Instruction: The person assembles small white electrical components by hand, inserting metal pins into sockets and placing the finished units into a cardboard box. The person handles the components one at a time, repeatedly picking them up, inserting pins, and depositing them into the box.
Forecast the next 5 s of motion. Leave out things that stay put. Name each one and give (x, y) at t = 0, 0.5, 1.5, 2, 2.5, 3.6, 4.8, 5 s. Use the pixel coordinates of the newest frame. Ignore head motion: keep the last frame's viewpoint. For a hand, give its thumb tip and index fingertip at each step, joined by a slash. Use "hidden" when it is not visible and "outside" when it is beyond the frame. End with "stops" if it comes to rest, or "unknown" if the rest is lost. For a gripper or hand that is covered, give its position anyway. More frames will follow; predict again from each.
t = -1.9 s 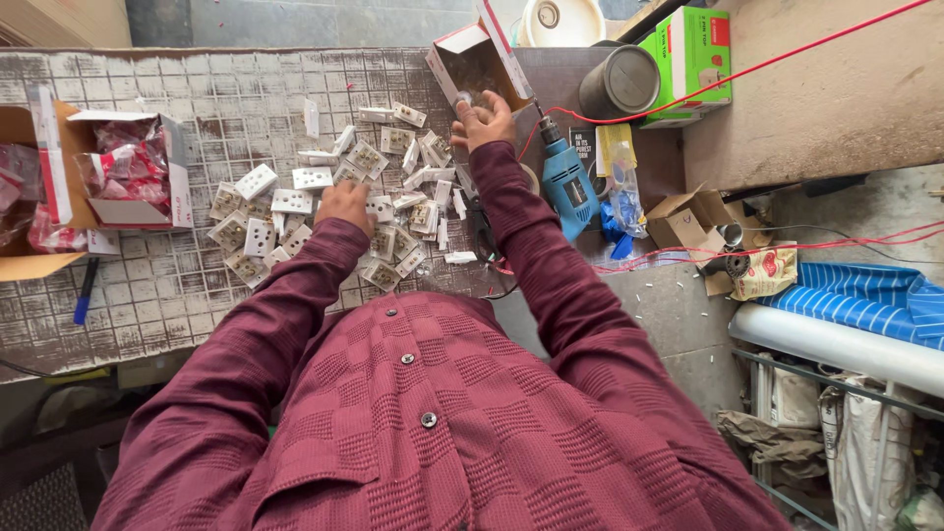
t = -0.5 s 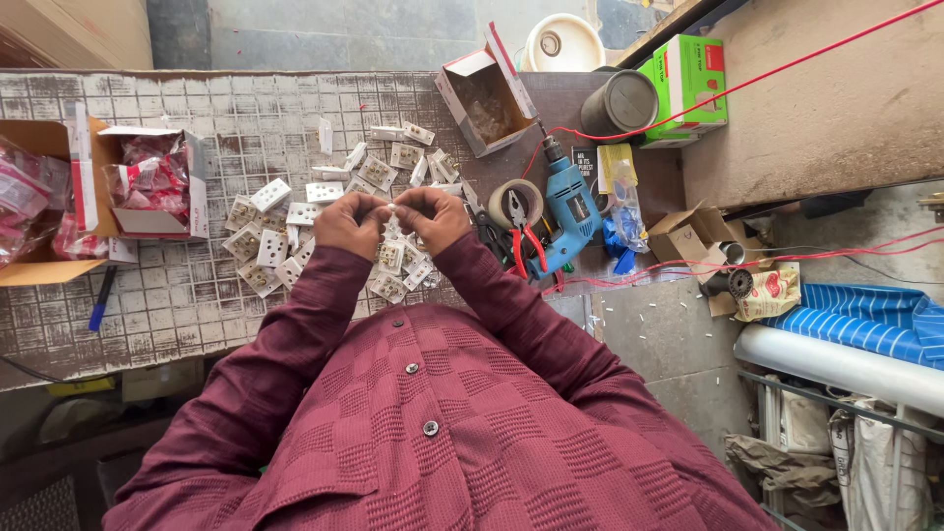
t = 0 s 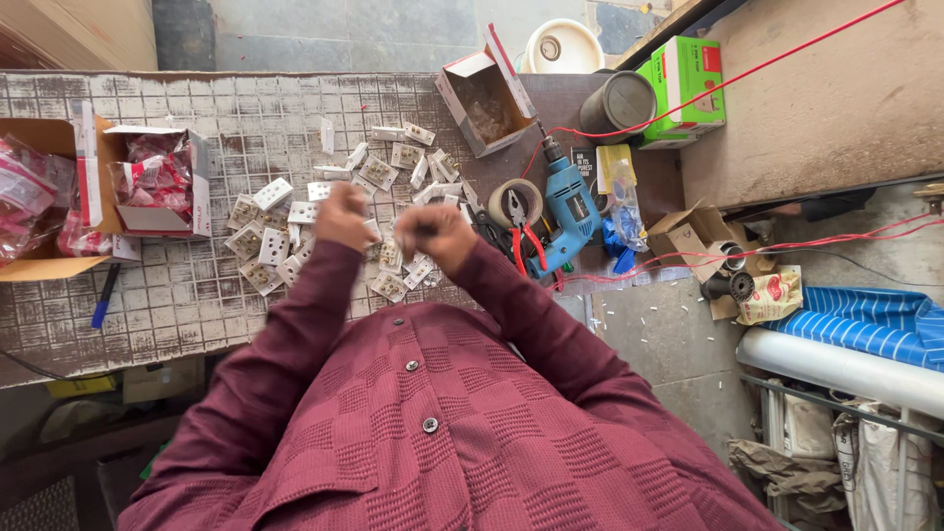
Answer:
white five-pin socket: hidden hidden hidden hidden hidden (438, 157) (472, 160) (472, 160)
small clear plastic packet: (401, 236) (393, 228) (381, 216) (384, 210) (388, 222) hidden (403, 222) (399, 224)
left hand: (356, 203)/(363, 195) (354, 221)/(352, 225) (384, 206)/(381, 206) (387, 202)/(386, 202) (382, 213)/(378, 213) (405, 187)/(410, 174) (398, 222)/(398, 216) (396, 224)/(394, 222)
right hand: (401, 240)/(398, 240) (388, 212)/(396, 210) (378, 214)/(381, 213) (384, 205)/(393, 208) (387, 202)/(389, 206) (427, 168)/(426, 158) (408, 222)/(406, 219) (406, 223)/(403, 220)

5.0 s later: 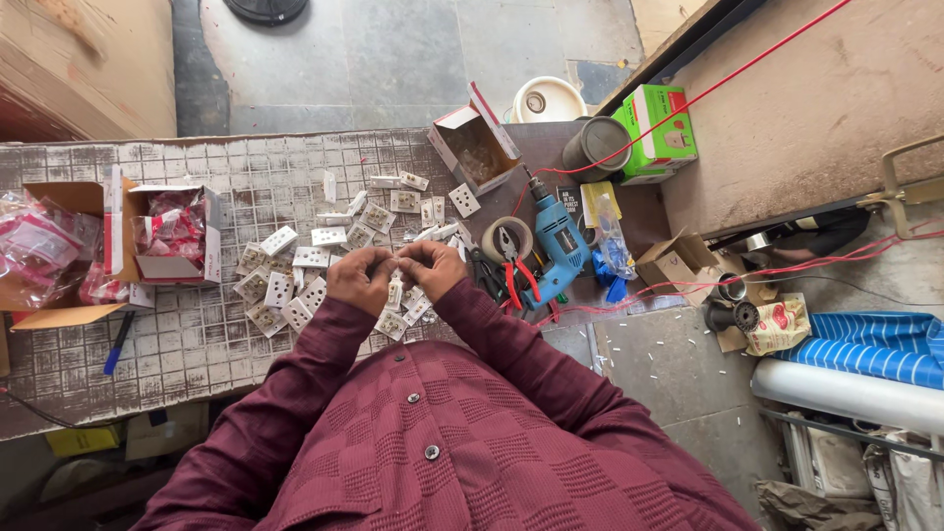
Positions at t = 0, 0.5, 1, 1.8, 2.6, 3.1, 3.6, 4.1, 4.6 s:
small clear plastic packet: (395, 261) (391, 281) hidden hidden hidden hidden hidden hidden hidden
left hand: (392, 261)/(390, 258) (381, 262)/(385, 268) (346, 266)/(344, 268) (396, 249)/(400, 237) (393, 257)/(388, 245) (386, 253)/(387, 255) (381, 244)/(383, 246) (384, 248)/(386, 257) (371, 249)/(364, 251)
right hand: (402, 260)/(399, 258) (401, 287)/(394, 283) (384, 257)/(390, 251) (440, 166)/(440, 159) (402, 257)/(399, 250) (402, 257)/(401, 250) (405, 253)/(399, 250) (396, 251)/(390, 251) (389, 256)/(380, 258)

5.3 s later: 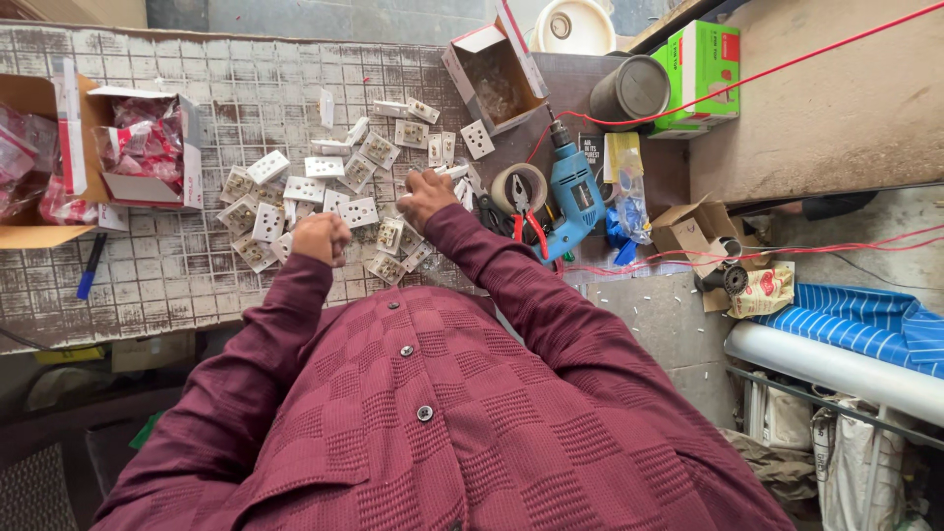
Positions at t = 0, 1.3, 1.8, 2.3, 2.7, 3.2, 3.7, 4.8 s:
small clear plastic packet: hidden (396, 204) (387, 202) (382, 207) (376, 203) (389, 201) (405, 200) (405, 201)
left hand: (335, 221)/(346, 228) (380, 196)/(388, 210) (387, 197)/(387, 210) (364, 190)/(370, 215) (366, 173)/(370, 193) (354, 209)/(358, 194) (404, 205)/(398, 195) (347, 181)/(345, 189)
right hand: (401, 207)/(401, 211) (398, 207)/(401, 209) (392, 212)/(395, 201) (398, 207)/(397, 203) (394, 196)/(387, 201) (407, 214)/(388, 188) (403, 211)/(402, 171) (405, 200)/(400, 196)

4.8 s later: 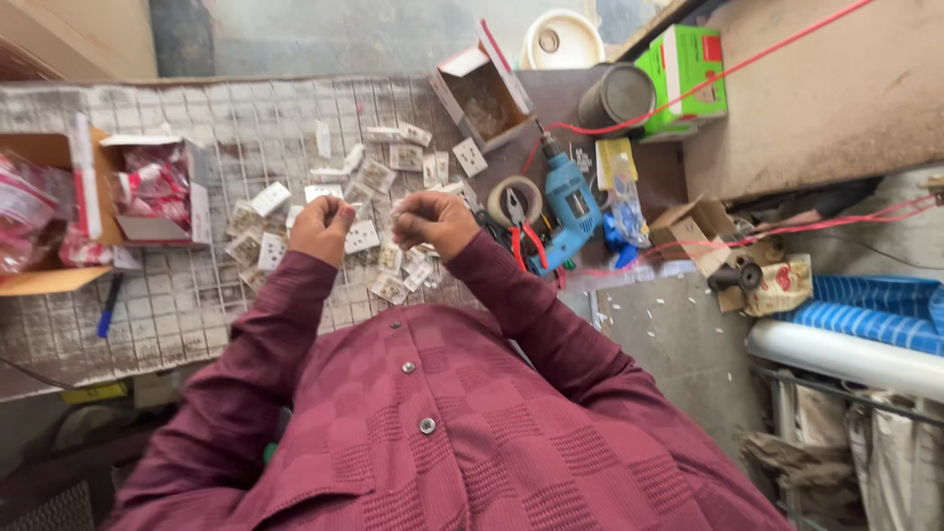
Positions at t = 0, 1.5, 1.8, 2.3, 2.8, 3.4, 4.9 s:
small clear plastic packet: (401, 221) (378, 230) (384, 222) (377, 203) hidden hidden hidden
small clear plastic packet: hidden hidden hidden hidden hidden (394, 191) (392, 222)
left hand: (346, 206)/(344, 214) (375, 200)/(385, 201) (380, 207)/(387, 187) (370, 202)/(377, 180) (356, 219)/(360, 213) (400, 199)/(385, 185) (386, 217)/(385, 217)
right hand: (401, 220)/(396, 216) (387, 226)/(379, 219) (375, 236)/(374, 202) (376, 204)/(375, 195) (430, 128)/(417, 130) (393, 187)/(401, 181) (403, 223)/(402, 225)

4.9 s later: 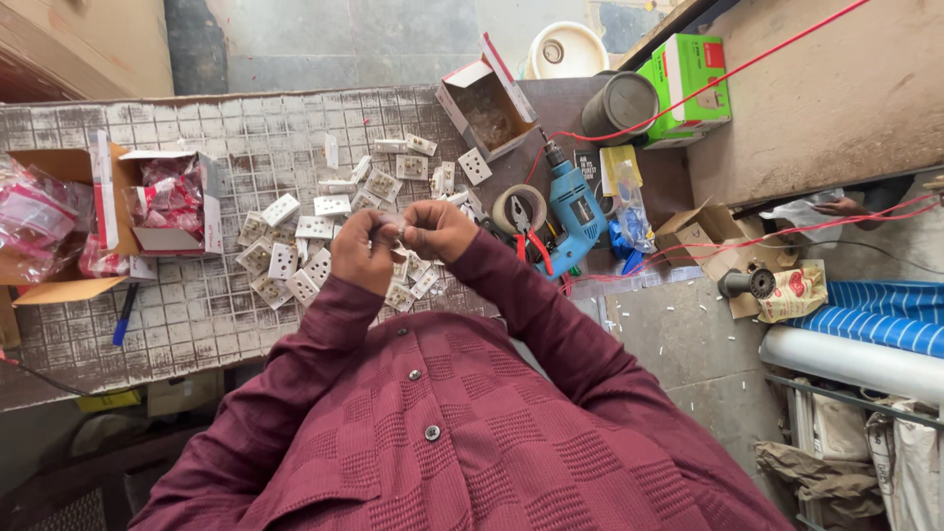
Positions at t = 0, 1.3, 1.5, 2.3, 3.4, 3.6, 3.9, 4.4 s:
left hand: (392, 224)/(391, 225) (379, 222)/(385, 231) (370, 228)/(376, 236) (362, 253)/(362, 236) (394, 223)/(393, 221) (395, 227)/(397, 232) stops
right hand: (409, 230)/(409, 232) (403, 225)/(399, 223) (396, 229)/(392, 228) (409, 231)/(395, 211) (405, 230)/(404, 224) (407, 234)/(406, 229) (401, 238)/(403, 236) (400, 235)/(398, 228)

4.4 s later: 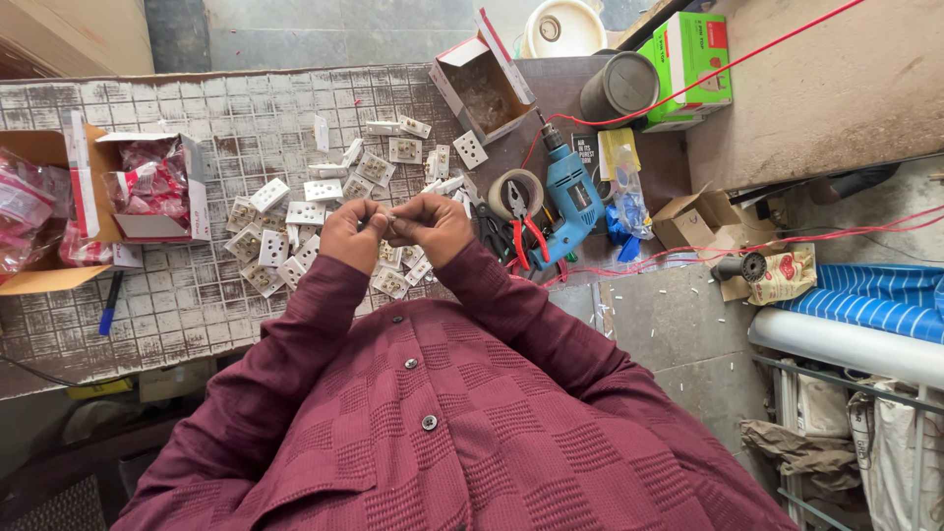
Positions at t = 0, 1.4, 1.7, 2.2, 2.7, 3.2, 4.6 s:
small clear plastic packet: (388, 217) hidden hidden hidden (390, 211) (395, 222) (330, 245)
left hand: (385, 215)/(387, 220) (329, 258)/(334, 247) (345, 256)/(353, 254) (362, 230)/(369, 229) (387, 215)/(388, 211) (385, 218)/(386, 224) (321, 236)/(314, 230)
right hand: (394, 221)/(392, 213) (405, 205)/(398, 204) (378, 228)/(380, 220) (388, 213)/(393, 200) (397, 218)/(396, 212) (401, 223)/(404, 217) (389, 215)/(381, 207)

